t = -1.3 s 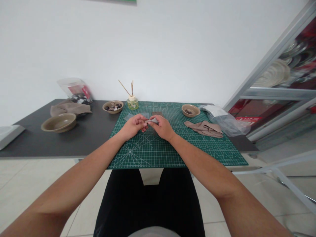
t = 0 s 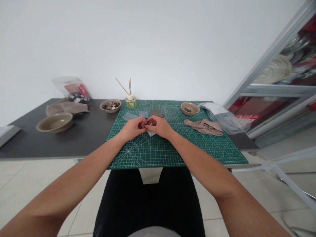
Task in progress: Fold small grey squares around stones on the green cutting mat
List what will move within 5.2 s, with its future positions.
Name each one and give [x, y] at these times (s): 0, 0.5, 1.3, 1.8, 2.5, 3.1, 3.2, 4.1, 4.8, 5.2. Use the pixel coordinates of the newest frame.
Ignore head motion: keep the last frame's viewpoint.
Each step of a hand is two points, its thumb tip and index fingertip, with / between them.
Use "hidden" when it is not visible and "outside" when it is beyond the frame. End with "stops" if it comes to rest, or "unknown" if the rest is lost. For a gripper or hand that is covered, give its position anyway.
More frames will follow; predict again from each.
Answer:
small grey sandpaper square: [151, 132] [151, 129] [147, 127] stops
small stone: [147, 124] [152, 120] [148, 128] [148, 127] [148, 128] [149, 124] [149, 124] [148, 124] [149, 126] [148, 129]
left hand: [147, 129]/[145, 126] [148, 131]/[150, 131] [147, 131]/[148, 127] stops
right hand: [145, 127]/[146, 123] [152, 121]/[152, 118] [148, 129]/[147, 127] [149, 129]/[149, 129] [148, 130]/[147, 127] [148, 126]/[148, 123] [147, 127]/[150, 124] [147, 128]/[147, 124] stops

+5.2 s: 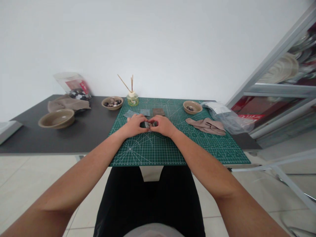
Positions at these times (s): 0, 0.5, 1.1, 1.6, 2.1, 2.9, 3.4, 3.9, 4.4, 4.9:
right hand: [150, 128]/[148, 124] [151, 128]/[150, 126] [151, 127]/[151, 128] [150, 128]/[152, 129] [149, 129]/[151, 129] [149, 130]/[152, 130] [149, 128]/[150, 129] [150, 126]/[152, 127] [149, 130]/[151, 130] [148, 127]/[149, 128]

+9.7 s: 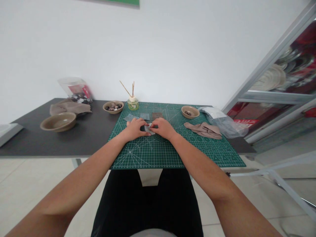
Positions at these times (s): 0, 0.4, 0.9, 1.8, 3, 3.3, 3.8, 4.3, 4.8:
small stone: [150, 127] [150, 129] [149, 129] [149, 127] [149, 127] [149, 129] [148, 129] [148, 124] [143, 121]
left hand: [150, 135]/[148, 127] [150, 134]/[148, 127] [151, 134]/[148, 127] [151, 134]/[148, 127] [151, 135]/[149, 122] [150, 135]/[149, 122] [150, 135]/[149, 122] [147, 128]/[149, 124] [144, 123]/[142, 123]
right hand: [149, 130]/[151, 130] [149, 133]/[150, 133] [148, 133]/[149, 133] [148, 129]/[150, 130] [149, 128]/[151, 129] [148, 132]/[150, 132] [148, 133]/[149, 132] [148, 126]/[149, 123] [148, 137]/[149, 123]

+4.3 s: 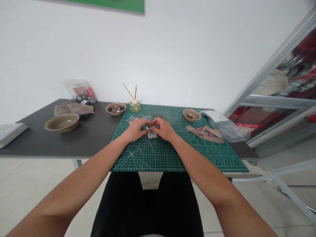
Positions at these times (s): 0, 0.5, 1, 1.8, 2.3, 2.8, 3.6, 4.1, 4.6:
small grey sandpaper square: [152, 133] [151, 132] [153, 131] [153, 127] [152, 124] [153, 124] [149, 123] [147, 122] [146, 122]
left hand: [149, 130]/[151, 126] [146, 125]/[144, 125] [146, 125]/[145, 125] [147, 126]/[144, 125] [146, 124]/[144, 124] [148, 127]/[146, 126] [149, 127]/[144, 127] [146, 126]/[144, 124] [147, 126]/[144, 124]
right hand: [149, 128]/[151, 125] [149, 139]/[151, 125] [153, 138]/[150, 125] [154, 132]/[150, 121] [155, 125]/[154, 122] [154, 126]/[153, 123] [151, 127]/[144, 121] stops

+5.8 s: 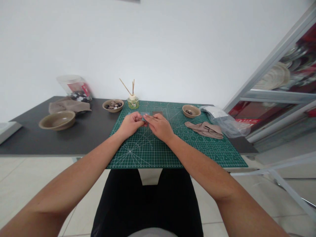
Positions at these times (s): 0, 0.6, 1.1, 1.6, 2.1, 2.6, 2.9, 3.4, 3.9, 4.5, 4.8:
small grey sandpaper square: [145, 118] [145, 118] [145, 118] [145, 118] [144, 118] [144, 119] [145, 118] [149, 116] [151, 120] stops
right hand: [149, 123]/[141, 117] [150, 124]/[141, 117] [149, 124]/[141, 118] [149, 124]/[140, 117] [149, 124]/[141, 117] [149, 124]/[141, 118] [150, 124]/[142, 117] [153, 121]/[147, 114] [152, 121]/[148, 119] [148, 123]/[150, 122] [149, 123]/[148, 122]

